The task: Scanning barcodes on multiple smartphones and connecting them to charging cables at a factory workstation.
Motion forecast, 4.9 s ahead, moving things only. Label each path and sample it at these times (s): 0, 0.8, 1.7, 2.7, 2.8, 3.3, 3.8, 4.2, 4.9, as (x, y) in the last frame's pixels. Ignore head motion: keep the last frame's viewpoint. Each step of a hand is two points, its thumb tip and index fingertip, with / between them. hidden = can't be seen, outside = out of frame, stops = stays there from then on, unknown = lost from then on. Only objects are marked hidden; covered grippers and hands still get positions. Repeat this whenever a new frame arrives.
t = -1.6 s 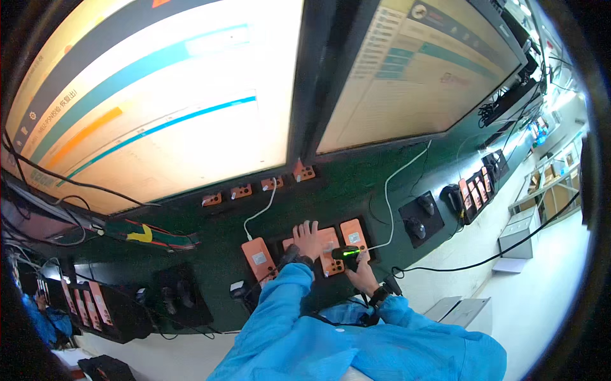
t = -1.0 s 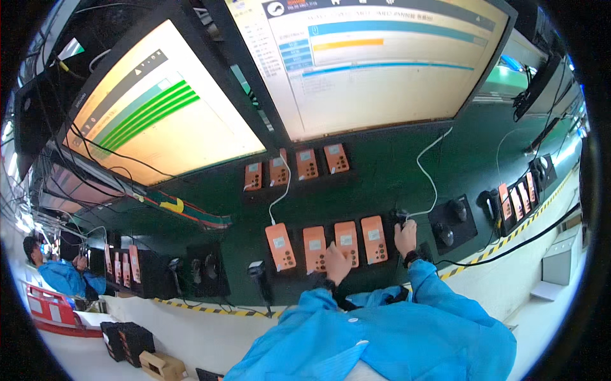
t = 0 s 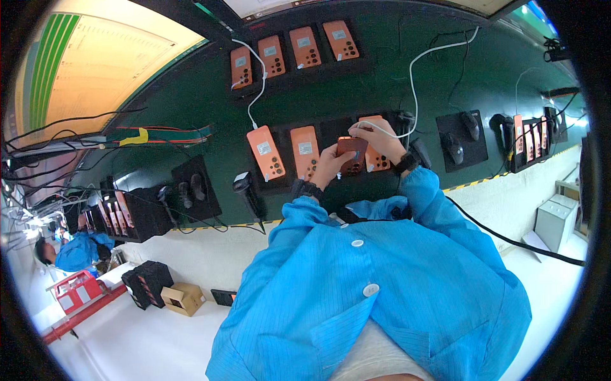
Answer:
black barcode scanner with white label: (244, 187) (244, 187) (249, 176) (297, 165) (297, 162) (233, 157) stops
orange smartphone: (305, 152) (305, 152) (305, 152) (305, 152) (305, 152) (305, 152) (299, 160) stops
orange smartphone: (351, 153) (333, 127) stops
white charging cable: (412, 76) (384, 67) stops
white charging cable: (264, 81) (264, 81) (269, 82) (293, 90) (293, 86) (299, 76) (331, 75) (273, 85) (281, 80)
left hand: (353, 153)/(353, 147) (277, 173)/(268, 169) (264, 186)/(263, 183) (308, 177)/(305, 182) (308, 174)/(307, 180) (239, 160)/(239, 162) (287, 157)/(267, 141) (305, 161)/(304, 153) (306, 158)/(305, 151)
right hand: (355, 132)/(353, 133) (311, 129)/(315, 124) (283, 125)/(287, 121) (316, 137)/(312, 128) (313, 141)/(311, 127) (306, 162)/(312, 157) (314, 161)/(321, 155) (307, 151)/(307, 146) (305, 149)/(305, 149)

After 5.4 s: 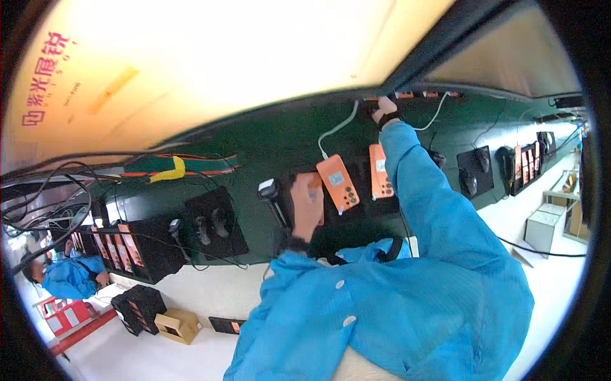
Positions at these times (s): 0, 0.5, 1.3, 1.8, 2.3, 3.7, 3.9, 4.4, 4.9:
black tray of four orange phones: (406, 96) (391, 92) (377, 188) (358, 250) (365, 252) (370, 218) stops
left hand: (320, 188)/(313, 180) (322, 201)/(324, 197) (329, 258)/(334, 255) (277, 308)/(277, 297) (298, 258)/(285, 253) (465, 241)/(466, 238) (478, 227)/(477, 226) (509, 168)/(505, 166) (484, 183)/(478, 186)
right hand: (369, 101)/(367, 91) (407, 95)/(406, 99) (432, 133)/(407, 126) (430, 212)/(421, 200) (429, 253)/(424, 241) (476, 243)/(472, 238) (483, 223)/(479, 220) (514, 180)/(511, 178) (517, 159)/(512, 163)

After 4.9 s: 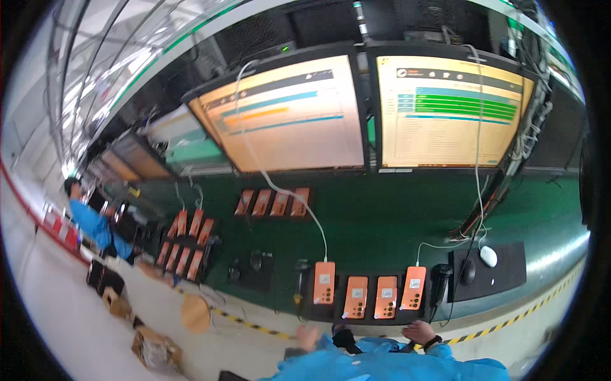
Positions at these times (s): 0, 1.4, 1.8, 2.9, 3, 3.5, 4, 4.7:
orange smartphone: (413, 288) (404, 265) (402, 280) stops
white charging cable: (449, 246) (439, 237) (450, 270) (471, 268) (469, 269) (461, 272) (455, 265) (443, 265)
black barcode scanner: (441, 279) (441, 279) (441, 279) (449, 269) (439, 278) (444, 287) (393, 284) (382, 287)
left hand: (314, 327)/(305, 326) (328, 307)/(336, 298) (330, 314)/(331, 305) (380, 283)/(373, 258) (379, 284)/(372, 259) (378, 288)/(374, 263) (379, 282)/(371, 259) (363, 277)/(367, 264)
right hand: (415, 320)/(406, 326) (393, 243)/(404, 246) (402, 266)/(404, 269) (445, 258)/(453, 259) (435, 276)/(450, 272) (440, 288)/(456, 286) (391, 291)/(409, 283) (379, 295)/(397, 286)

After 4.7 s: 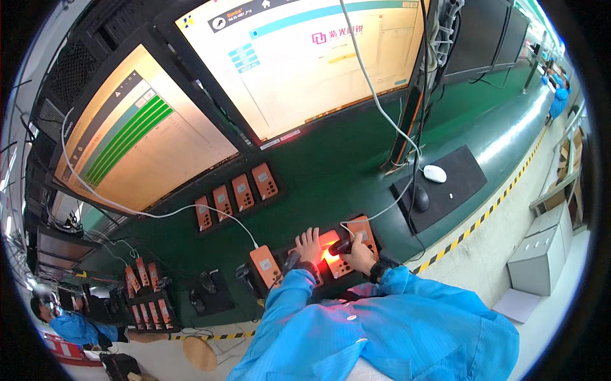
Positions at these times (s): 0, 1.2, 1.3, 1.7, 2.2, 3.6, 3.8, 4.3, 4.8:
orange smartphone: (335, 254) (337, 246) (331, 248) (333, 255) (332, 254) (326, 234) stops
white charging cable: (394, 201) (401, 193) (392, 189) (384, 216) (378, 212) (337, 189) stops
white charging cable: (181, 209) (181, 209) (181, 209) (181, 209) (181, 209) (219, 233) (226, 240) (247, 237) (233, 233)
black barcode scanner: (341, 248) (376, 208) stops
black barcode scanner with yellow end: (245, 276) (245, 276) (245, 276) (245, 276) (245, 276) (248, 280) (269, 280) (300, 274) (294, 275)
left hand: (318, 242)/(315, 228) (333, 247)/(332, 242) (333, 246)/(331, 240) (336, 250)/(334, 245) (335, 250)/(335, 245) (264, 284)/(262, 286) (282, 287)/(280, 289) (313, 282)/(311, 285) (308, 281)/(308, 288)
right hand: (342, 256)/(356, 240) (353, 240)/(355, 232) (356, 236)/(358, 232) (332, 234)/(331, 231) (332, 237)/(332, 235) (289, 250)/(294, 241) (308, 256)/(306, 242) (307, 248)/(304, 240) (310, 249)/(306, 237)

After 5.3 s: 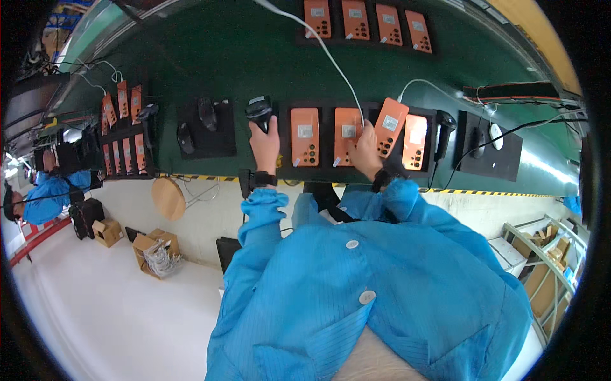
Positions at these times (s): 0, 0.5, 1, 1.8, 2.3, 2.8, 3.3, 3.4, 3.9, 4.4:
black tray of four orange phones: (123, 155) (123, 155) (123, 155) (123, 155) (123, 155) (123, 155) (123, 155) (123, 155) (123, 155) (373, 90)
black tray of four orange phones: (369, 25) (369, 25) (369, 25) (369, 25) (369, 25) (369, 25) (404, 52) (406, 48) (416, 18) hidden
orange smartphone: (347, 136) (339, 146) (346, 142) (347, 145) (342, 87) stops
white charging cable: (323, 46) (322, 31) (251, 38) (252, 29) outside stops
left hand: (276, 117)/(263, 120) (339, 126)/(324, 110) (352, 135)/(351, 129) (352, 130)/(349, 116) (333, 142)/(326, 143) (343, 177)/(345, 165) (346, 174)/(358, 150) (344, 173)/(357, 156) (344, 163)/(353, 156) (322, 161)/(321, 145)
right hand: (351, 136)/(360, 124) (350, 141)/(360, 136) (369, 129)/(367, 124) (358, 127)/(358, 119) (379, 173)/(375, 176) (377, 69)/(379, 60) (398, 62)/(401, 62) (395, 57)/(400, 57) (427, 43)/(426, 41) (417, 127)/(419, 105)

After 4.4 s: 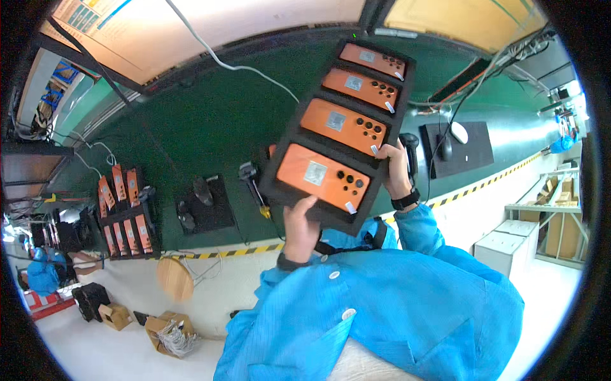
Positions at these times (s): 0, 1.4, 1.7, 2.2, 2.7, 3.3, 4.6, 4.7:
black barcode scanner: (148, 196) (148, 196) (148, 196) (148, 196) (148, 196) hidden (159, 202) (154, 225)
orange smartphone: (119, 183) (119, 183) (119, 183) (119, 183) (119, 183) (124, 186) (133, 187) (133, 187)
white charging cable: (103, 146) (103, 146) (103, 146) (103, 146) (103, 146) (95, 167) (146, 175) (152, 189)
black tray of four orange phones: (336, 131) (356, 191) stops
left hand: (312, 202)/(308, 191) (308, 207)/(297, 197) (302, 266)/(301, 263) (238, 308)/(237, 303) (178, 300)/(181, 294) (128, 268)/(132, 266) (132, 204)/(124, 191) (152, 225)/(144, 205)
right hand: (380, 149)/(377, 132) (391, 208)/(393, 223) (351, 246)/(356, 247) (221, 294)/(225, 287) (133, 214)/(138, 214) (128, 157)/(134, 158) (168, 215)/(178, 209) (165, 239)/(173, 233)

